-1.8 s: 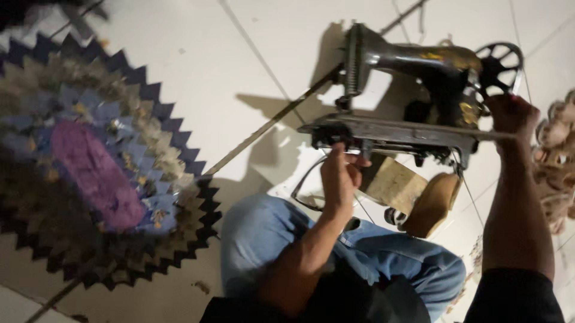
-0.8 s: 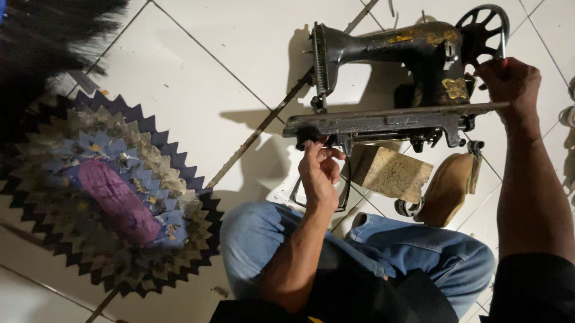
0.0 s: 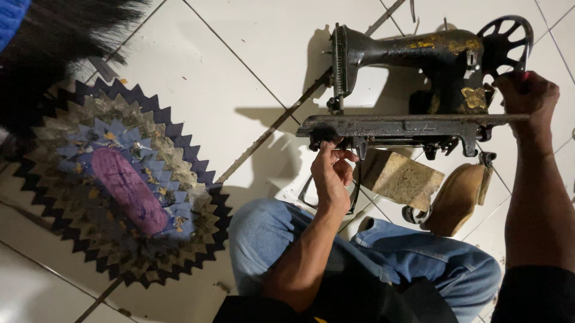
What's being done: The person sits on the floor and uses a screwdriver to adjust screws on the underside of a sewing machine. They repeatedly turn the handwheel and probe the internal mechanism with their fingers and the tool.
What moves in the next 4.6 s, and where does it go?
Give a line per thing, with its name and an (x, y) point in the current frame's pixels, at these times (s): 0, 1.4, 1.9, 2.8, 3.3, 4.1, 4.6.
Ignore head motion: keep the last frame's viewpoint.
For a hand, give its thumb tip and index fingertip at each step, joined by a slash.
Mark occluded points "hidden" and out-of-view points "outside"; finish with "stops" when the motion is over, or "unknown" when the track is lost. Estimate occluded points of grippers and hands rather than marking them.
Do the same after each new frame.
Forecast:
red-collared screwdriver: (525, 75) (512, 74) (459, 189) (446, 180) (445, 180) (415, 170) (413, 172)
left hand: (324, 143)/(344, 143) (316, 140)/(329, 134) (350, 158)/(350, 158) (369, 111)/(367, 115) (366, 111)/(366, 113) (361, 107)/(357, 110) (369, 108)/(365, 111)
right hand: (502, 86)/(502, 88) (494, 80)/(495, 79) (450, 194)/(446, 188) (440, 186)/(440, 175) (438, 186)/(439, 176) (415, 182)/(417, 168) (414, 187)/(415, 173)

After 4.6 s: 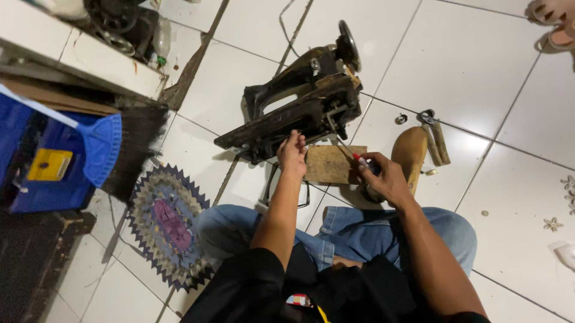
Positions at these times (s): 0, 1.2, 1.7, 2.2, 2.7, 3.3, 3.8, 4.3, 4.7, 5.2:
red-collared screwdriver: (357, 157) (365, 168) (362, 164) (373, 176) (371, 176) (367, 177) stops
left hand: (294, 125)/(297, 128) (305, 125)/(311, 129) (306, 126)/(313, 131) (342, 144)/(339, 126) (315, 135)/(319, 135) (309, 128)/(313, 134) (308, 129)/(312, 134) (327, 131)/(326, 133) (330, 134)/(316, 127) (329, 131)/(318, 127)
right hand: (361, 168)/(364, 157) (366, 181)/(373, 174) (363, 176)/(368, 166) (374, 186)/(378, 180) (371, 186)/(375, 179) (367, 188)/(373, 180) stops

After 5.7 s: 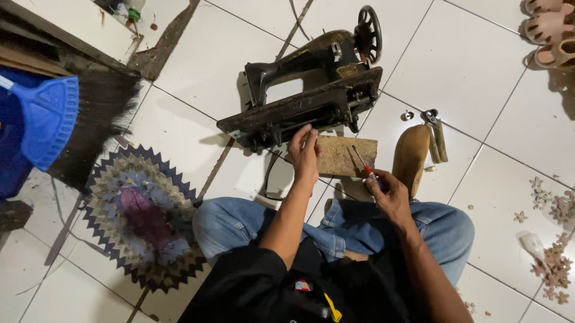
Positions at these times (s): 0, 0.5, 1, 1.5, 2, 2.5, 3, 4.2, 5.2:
red-collared screwdriver: (367, 169) (358, 143) (360, 138) (358, 140) (358, 139) (355, 141) (349, 141) (400, 109) (392, 57)
left hand: (315, 132)/(311, 126) (333, 130)/(336, 117) (338, 136)/(339, 119) (337, 135)/(337, 119) (337, 137)/(338, 119) (342, 139)/(352, 128) (328, 139)/(331, 138) (278, 119)/(271, 102) (278, 124)/(265, 108)
right hand: (369, 181)/(373, 173) (362, 156)/(363, 143) (366, 144)/(364, 134) (364, 146)/(362, 138) (363, 145)/(362, 135) (363, 156)/(356, 138) (354, 147)/(351, 138) (388, 121)/(396, 118) (373, 67)/(373, 67)

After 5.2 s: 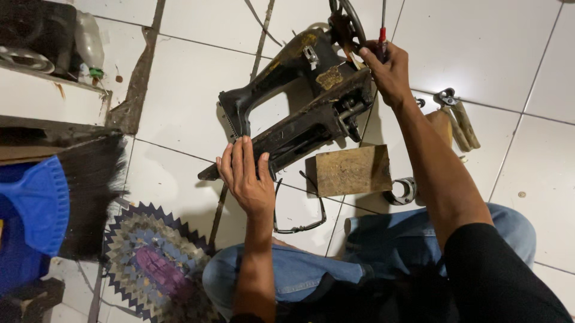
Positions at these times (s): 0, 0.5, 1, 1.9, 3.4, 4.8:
red-collared screwdriver: (383, 34) (381, 16) (379, 24) (377, 10) (374, 165) (353, 152)
left hand: (266, 152)/(247, 139) (267, 152)/(248, 138) (267, 150)/(249, 136) (268, 151)/(249, 137) (307, 128)/(314, 133) (347, 144)/(360, 143)
right hand: (362, 53)/(363, 51) (360, 32)/(361, 37) (363, 43)/(365, 40) (359, 26)/(363, 34) (380, 179)/(380, 162) (359, 164)/(357, 151)

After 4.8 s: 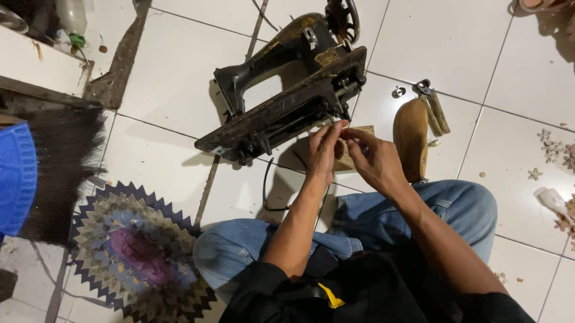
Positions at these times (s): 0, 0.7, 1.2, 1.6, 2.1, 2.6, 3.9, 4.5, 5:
red-collared screwdriver: (343, 131) (345, 130) (342, 128) (352, 145) (343, 132) (345, 130) (355, 138) (361, 151) (354, 153)
left hand: (337, 125)/(347, 126) (342, 119)/(348, 130) (340, 120)/(347, 127) (344, 129)/(353, 132) (334, 123)/(344, 127) (338, 119)/(346, 129) (348, 128)/(358, 135) (315, 142)/(305, 110) (323, 156)/(314, 130)
right hand: (349, 141)/(346, 130) (353, 132)/(346, 125) (346, 137)/(341, 123) (352, 153)/(353, 137) (352, 143)/(351, 130) (361, 135)/(352, 137) (366, 150)/(366, 141) (367, 165)/(367, 152) (362, 169)/(363, 154)

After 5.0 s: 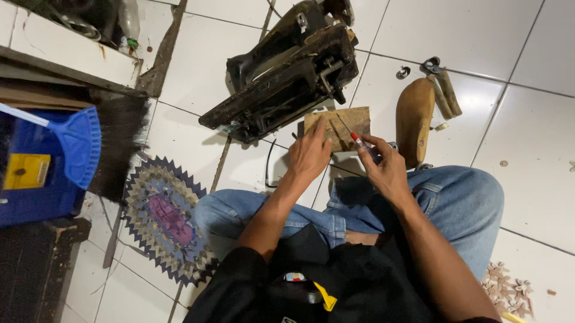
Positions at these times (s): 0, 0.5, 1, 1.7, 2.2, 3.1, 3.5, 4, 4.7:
red-collared screwdriver: (355, 136) (347, 116) outside (376, 6) (379, 8) outside outside (371, 136) (342, 108)
black spoked sewing machine handwheel: (340, 10) (340, 10) (340, 10) (346, 0) (347, 2) outside stops
left hand: (327, 140)/(319, 115) (333, 134)/(335, 128) (267, 100)/(248, 82) (280, 107)/(256, 89) (280, 106)/(256, 90) (275, 108)/(252, 90) (272, 110)/(249, 94) (349, 131)/(357, 141) (353, 107)/(365, 113)
right hand: (361, 152)/(365, 138) (353, 127)/(356, 115) (386, 20)/(392, 11) (368, 24)/(365, 19) (367, 20)/(374, 26) (358, 11)/(364, 5) (352, 9)/(358, 10) (378, 148)/(380, 134) (346, 120)/(347, 105)

